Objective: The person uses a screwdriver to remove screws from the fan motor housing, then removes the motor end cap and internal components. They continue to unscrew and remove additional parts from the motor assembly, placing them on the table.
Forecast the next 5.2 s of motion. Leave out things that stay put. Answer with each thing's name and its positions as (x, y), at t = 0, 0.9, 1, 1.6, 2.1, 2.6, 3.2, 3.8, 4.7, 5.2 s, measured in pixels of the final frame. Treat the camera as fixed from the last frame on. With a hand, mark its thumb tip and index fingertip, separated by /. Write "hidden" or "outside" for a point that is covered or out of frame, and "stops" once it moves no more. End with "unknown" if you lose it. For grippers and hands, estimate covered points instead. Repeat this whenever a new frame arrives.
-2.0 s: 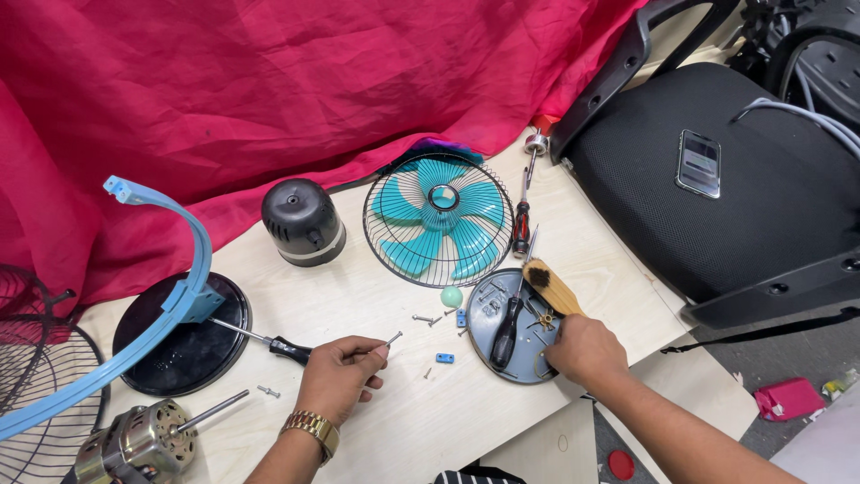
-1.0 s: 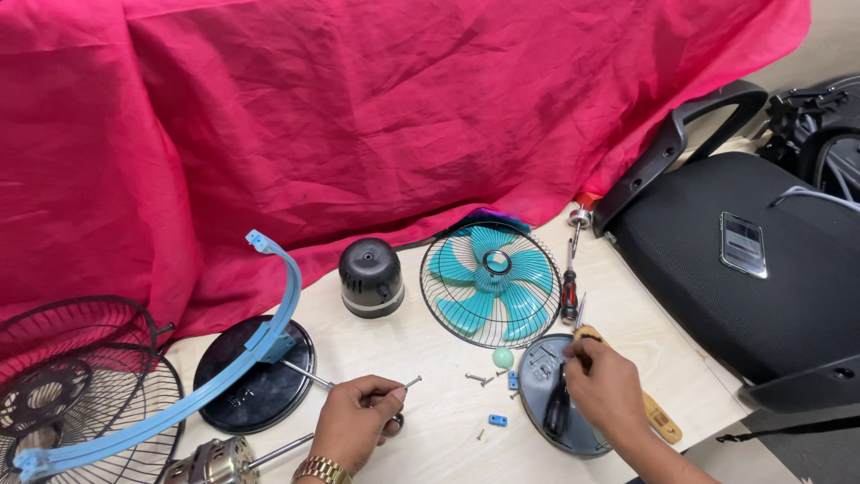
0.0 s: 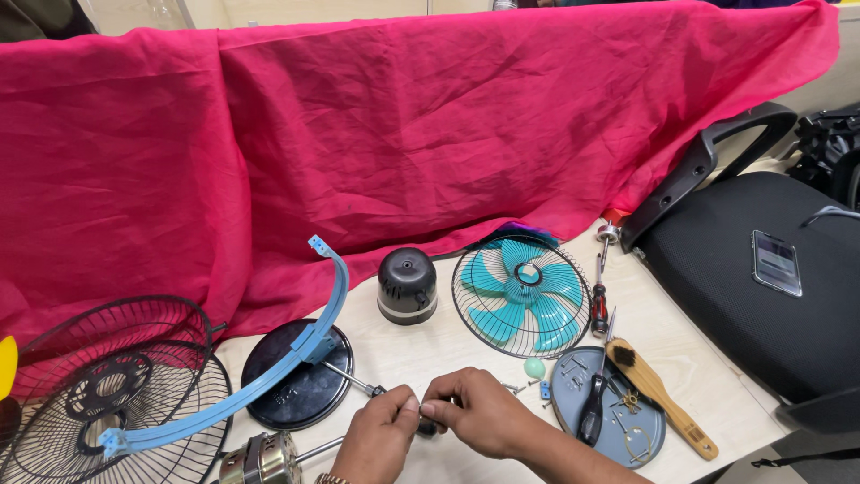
silver screw with nut: hidden hidden hidden (405, 386) (401, 385) (403, 381) stops
left hand: (413, 403)/(411, 423) (396, 395)/(398, 391) (395, 390)/(397, 387) (399, 387)/(401, 388) (396, 382)/(401, 388) (398, 381)/(399, 385) (394, 372)/(395, 371) (396, 372)/(396, 373) stops
right hand: (423, 409)/(424, 421) (471, 387)/(461, 377) (456, 387)/(441, 371) (412, 383)/(413, 374) (404, 377)/(413, 372) (408, 366)/(411, 367) (403, 363)/(400, 368) (406, 350)/(414, 390) (401, 355)/(410, 387) (401, 355)/(406, 391)

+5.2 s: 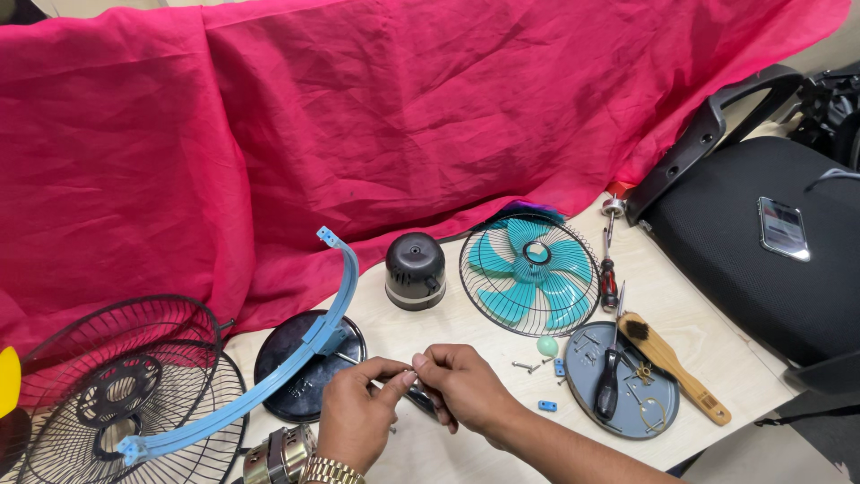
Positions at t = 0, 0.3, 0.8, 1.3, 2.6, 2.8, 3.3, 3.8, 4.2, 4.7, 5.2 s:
metal fan motor: (282, 457) (282, 457) (282, 457) (282, 457) (282, 457) (282, 457) (282, 457) (300, 466) (303, 464) (322, 465) (320, 473)
large black-handled screwdriver: (413, 395) (413, 395) (413, 395) (413, 395) (413, 395) (413, 395) (413, 395) (413, 395) (413, 395) (413, 395) (392, 387)
silver screw with nut: (414, 372) (416, 378) (405, 378) (376, 392) (366, 404) (374, 409) (424, 388) (466, 369) stops
left hand: (413, 373)/(405, 374) (414, 381)/(408, 380) (402, 379)/(394, 379) (373, 400)/(365, 397) (365, 414)/(357, 406) (374, 417)/(365, 405) (331, 407)/(317, 394) outside/(311, 400) outside/(304, 426) outside/(310, 415) outside/(315, 433)
right hand: (414, 352)/(421, 388) (415, 349)/(427, 394) (406, 361)/(411, 388) (374, 368)/(393, 412) (364, 388)/(378, 423) (370, 391)/(383, 425) (464, 375)/(468, 383) (399, 439)/(398, 416) (423, 431)/(426, 430) (380, 448)/(385, 420) (425, 399)/(423, 359)

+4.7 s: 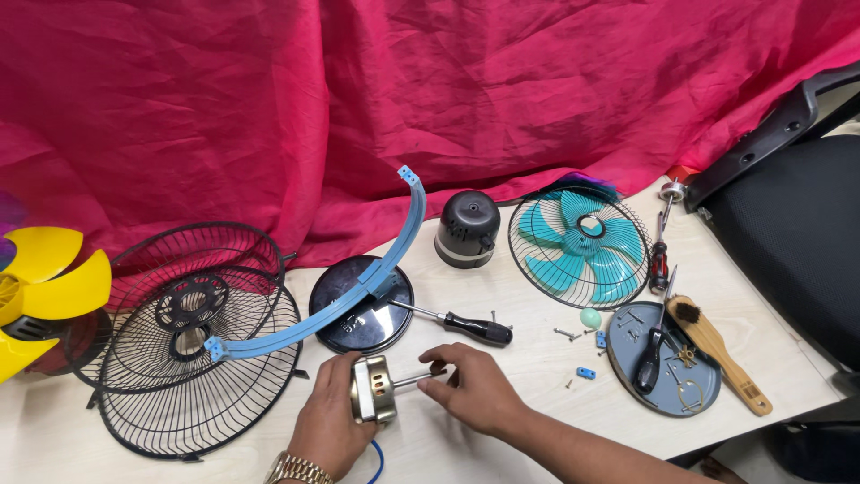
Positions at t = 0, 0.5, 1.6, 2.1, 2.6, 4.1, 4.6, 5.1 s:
large black-handled screwdriver: (451, 321) (446, 327) (460, 359) (460, 363) (459, 363) (456, 352) stops
left hand: (380, 425)/(356, 349) (383, 433)/(360, 366) (378, 440)/(363, 370) (375, 439)/(361, 370) (375, 440)/(361, 369) (372, 446)/(361, 375) (370, 446)/(358, 374) (369, 445)/(356, 369)
right hand: (421, 385)/(425, 363) (464, 350)/(464, 313) (499, 350)/(491, 346) (501, 353)/(493, 351) (500, 355)/(490, 355) (497, 313)/(488, 322) (498, 311)/(490, 335) (505, 337)/(492, 319)

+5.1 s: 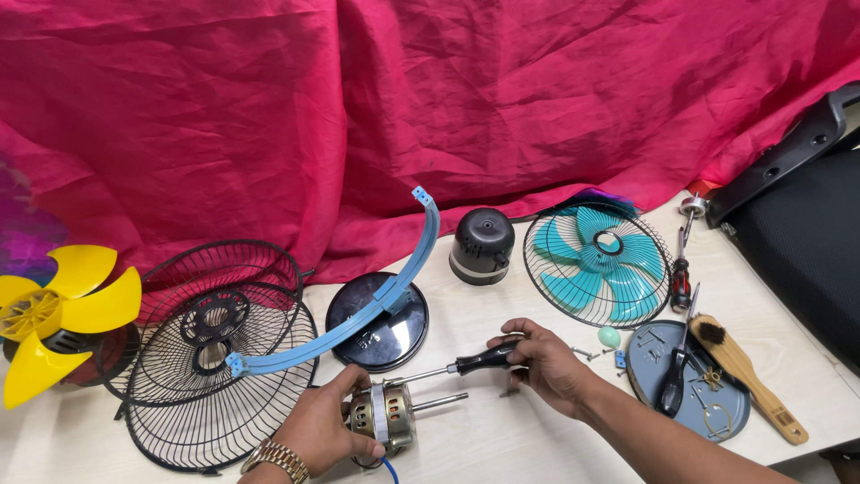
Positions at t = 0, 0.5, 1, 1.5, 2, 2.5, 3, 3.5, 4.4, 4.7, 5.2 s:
right hand: (518, 352)/(505, 335) (504, 330)/(497, 341) (510, 324)/(501, 345) (511, 326)/(503, 342) (506, 327)/(504, 339) (511, 337)/(503, 342) (510, 333)/(500, 346) (519, 349)/(504, 336) (508, 330)/(497, 351) (504, 333)/(504, 355) (509, 333)/(504, 353)

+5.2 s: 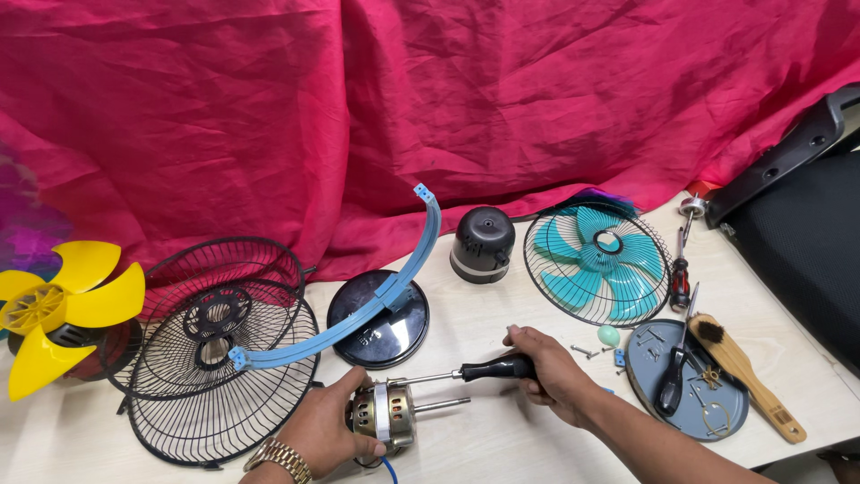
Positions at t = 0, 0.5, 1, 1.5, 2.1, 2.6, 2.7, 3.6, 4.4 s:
large black-handled screwdriver: (466, 372) (467, 372) (464, 371) (471, 372) (487, 318) (442, 331) stops
right hand: (511, 330)/(505, 350) (529, 356)/(508, 346) (516, 357)/(502, 335) (509, 341)/(509, 346) (523, 341)/(516, 330) (442, 363)/(440, 354) (412, 385)/(411, 378) (399, 391)/(403, 390) (398, 394)/(403, 393)

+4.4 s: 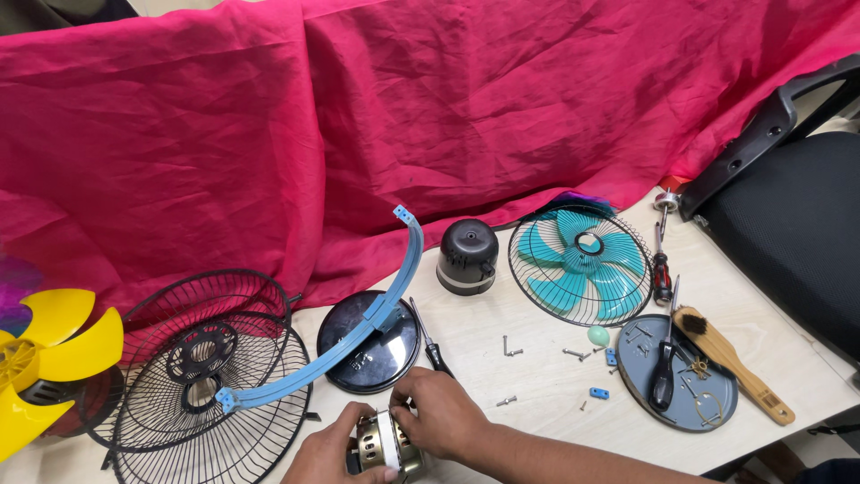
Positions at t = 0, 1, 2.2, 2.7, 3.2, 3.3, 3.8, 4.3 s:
left hand: (394, 472)/(376, 408) (377, 421)/(374, 412) (375, 428)/(371, 418) (375, 425)/(370, 420) (375, 423)/(371, 408) (375, 425)/(372, 417) (364, 428)/(362, 418) (375, 423)/(368, 421)

